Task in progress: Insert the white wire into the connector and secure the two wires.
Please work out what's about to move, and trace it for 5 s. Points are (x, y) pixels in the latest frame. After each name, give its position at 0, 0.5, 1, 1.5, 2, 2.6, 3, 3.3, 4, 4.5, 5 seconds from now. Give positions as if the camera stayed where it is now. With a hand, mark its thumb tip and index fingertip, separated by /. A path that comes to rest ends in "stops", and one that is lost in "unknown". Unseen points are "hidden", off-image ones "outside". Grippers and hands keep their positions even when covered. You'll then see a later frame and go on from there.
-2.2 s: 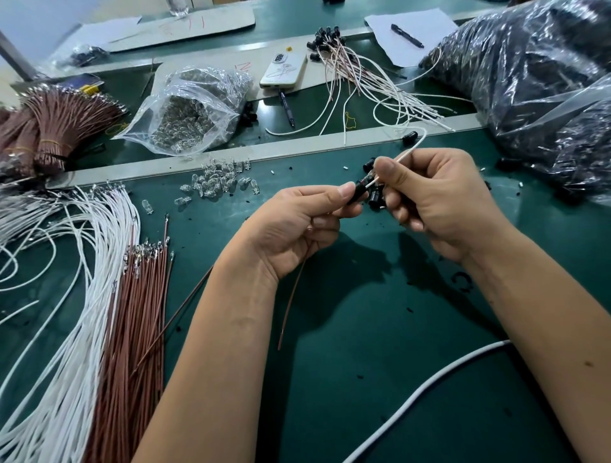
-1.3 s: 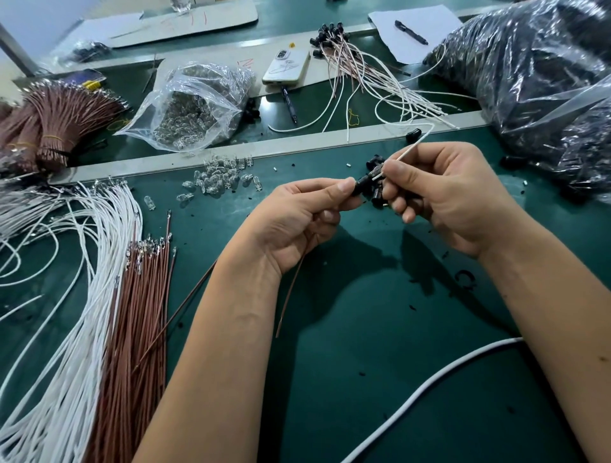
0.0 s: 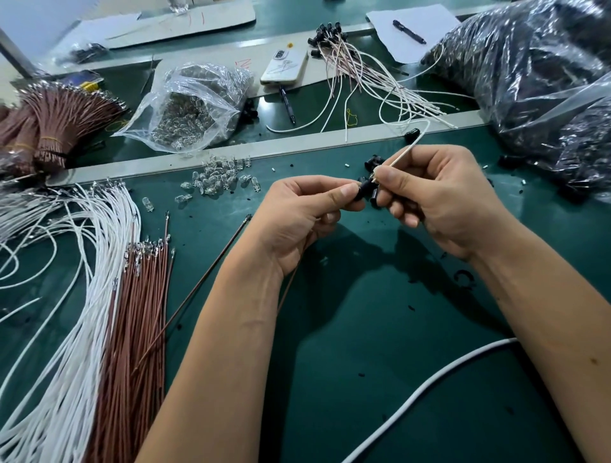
black connector socket: (366, 190) (363, 183) (365, 185) (370, 196) (368, 192) (358, 158) (351, 176) (307, 143) (318, 154) (355, 162) (342, 167)
white wire: (425, 130) (429, 129) (420, 134) (422, 131) (411, 124) (361, 106) (355, 117) (327, 216) (330, 318) (351, 328) (367, 329)
brown wire: (297, 267) (302, 262) (307, 260) (306, 260) (317, 253) (321, 247) (285, 268) (297, 246) (304, 247) (315, 256) (318, 255)
left hand: (354, 194)/(360, 193) (352, 188)/(363, 189) (353, 188)/(346, 194) (361, 199)/(355, 202) (359, 200)/(368, 195) (357, 172)/(358, 164) (356, 189)/(353, 184) (316, 153)/(325, 152) (326, 165)/(333, 162) (357, 179)/(363, 169) (351, 177)/(346, 148)
right hand: (376, 173)/(380, 180) (379, 168)/(382, 177) (375, 172)/(378, 183) (380, 179)/(384, 186) (381, 161)/(362, 181) (353, 175)/(358, 189) (343, 200)/(356, 218) (337, 270)/(357, 275) (327, 272)/(338, 290) (341, 235)/(344, 253) (347, 211)/(351, 226)

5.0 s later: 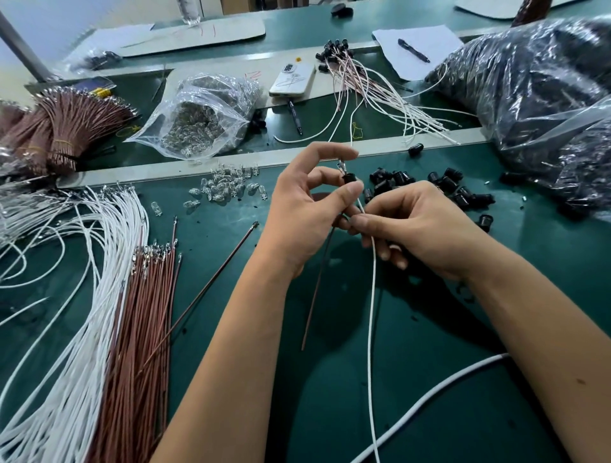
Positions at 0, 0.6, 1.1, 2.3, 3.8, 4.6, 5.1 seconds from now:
black connector socket: (349, 179) (359, 177) (354, 188) (352, 194) (348, 195) (348, 202) (338, 179)
white wire: (370, 339) (356, 333) (352, 339) (349, 353) (404, 347) (445, 315) (421, 258)
brown wire: (323, 264) (329, 255) (331, 262) (357, 281) (377, 280) (395, 284) (384, 227)
left hand: (357, 189)/(353, 161) (366, 190)/(348, 156) (347, 170)/(341, 168) (342, 177)/(348, 182) (339, 186)/(337, 187) (339, 196)/(337, 193) (327, 180)/(324, 177)
right hand: (353, 222)/(356, 237) (357, 205)/(356, 215) (352, 213)/(358, 224) (358, 218)/(359, 235) (353, 211)/(361, 220) (358, 216)/(359, 228) (355, 188)/(358, 196)

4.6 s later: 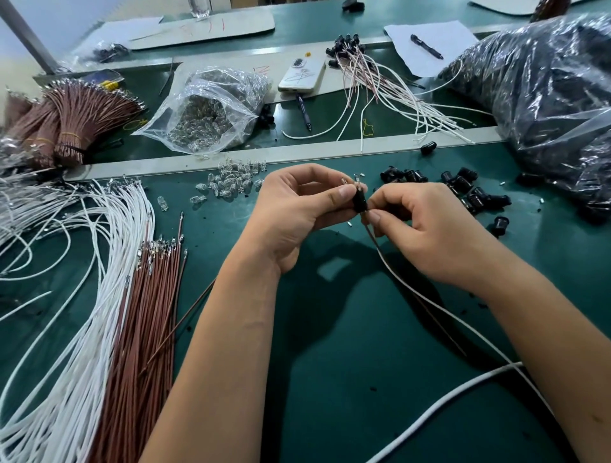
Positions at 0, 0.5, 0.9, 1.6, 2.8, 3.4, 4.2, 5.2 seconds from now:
black connector socket: (359, 200) (350, 176) (358, 179) (368, 186) (362, 183) (368, 185) stops
white wire: (458, 320) (435, 260) (527, 266) (525, 266) (562, 294) (567, 298) (549, 278) (538, 272)
brown wire: (406, 286) (396, 227) (370, 187) (376, 192) (375, 199) (393, 219) hidden hidden
left hand: (350, 194)/(348, 191) (337, 178)/(335, 174) (345, 183)/(339, 178) (361, 186)/(338, 184) (360, 201)/(342, 182) (367, 204)/(349, 185) (374, 204)/(357, 186) (380, 206)/(370, 186)
right hand: (369, 215)/(370, 228) (367, 186)/(370, 195) (377, 185)/(377, 194) (383, 186)/(386, 197) (375, 201)/(373, 199) (378, 201)/(377, 198) (381, 192)/(376, 187) (382, 197)/(380, 198)

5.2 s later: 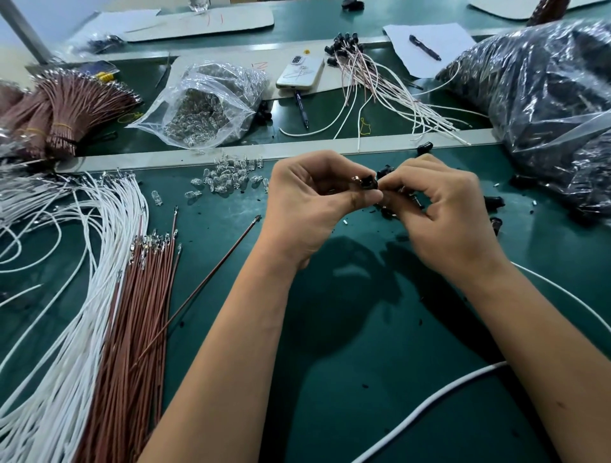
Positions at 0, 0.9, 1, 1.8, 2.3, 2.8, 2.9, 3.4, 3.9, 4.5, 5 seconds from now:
black connector socket: (368, 182) (362, 166) (364, 167) (380, 172) (382, 173) (385, 175) (385, 174) (379, 178) (382, 172) (367, 172) (228, 141)
white wire: (530, 272) (527, 238) (527, 237) (531, 236) (532, 235) (532, 237) (532, 237) (523, 234) (531, 223) (514, 219) (330, 218)
brown wire: hidden (389, 215) (386, 213) hidden hidden hidden hidden hidden hidden hidden (323, 219)
left hand: (376, 204)/(367, 184) (372, 188)/(368, 170) (375, 189)/(370, 170) (395, 195)/(384, 162) (397, 197)/(384, 169) (400, 200)/(390, 161) (400, 200)/(390, 162) (392, 202)/(374, 178) (391, 195)/(383, 172) (374, 189)/(369, 178) (247, 146)/(239, 148)
right hand: (378, 195)/(375, 196) (374, 184)/(372, 185) (374, 186)/(372, 187) (389, 183)/(379, 178) (389, 182)/(385, 181) (394, 182)/(383, 178) (391, 185)/(381, 183) (383, 193)/(393, 206) (381, 185)/(378, 194) (362, 199)/(370, 211) (256, 174)/(263, 179)

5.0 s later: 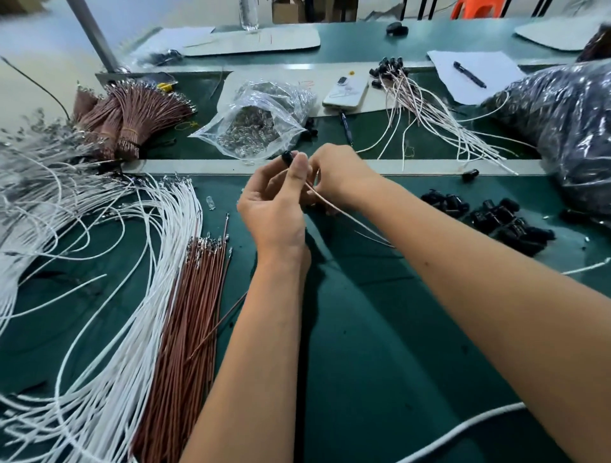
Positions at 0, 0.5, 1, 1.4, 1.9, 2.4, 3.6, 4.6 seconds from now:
black connector socket: (288, 158) (369, 190) (385, 201) (387, 206) (390, 213) (395, 214) (406, 204) (410, 65)
white wire: (377, 237) (455, 260) (561, 286) (554, 283) (548, 279) (450, 276) (484, 304) (456, 135)
brown wire: (370, 237) (412, 232) (409, 231) (401, 230) (402, 231) (396, 238) (417, 247) (423, 103)
small clear bulb: hidden (409, 176) (401, 201) (401, 207) (401, 212) (403, 214) hidden hidden
left hand: (305, 163)/(298, 164) (383, 203)/(376, 187) (393, 213)/(391, 198) (394, 216)/(391, 203) (393, 223)/(390, 212) (400, 224)/(390, 212) (413, 216)/(398, 208) (401, 83)/(401, 96)
right hand: (304, 188)/(312, 193) (407, 165)/(408, 166) (412, 199)/(407, 194) (412, 207)/(409, 206) (411, 215)/(410, 218) (406, 218)/(407, 217) (415, 198)/(421, 210) (428, 70)/(419, 79)

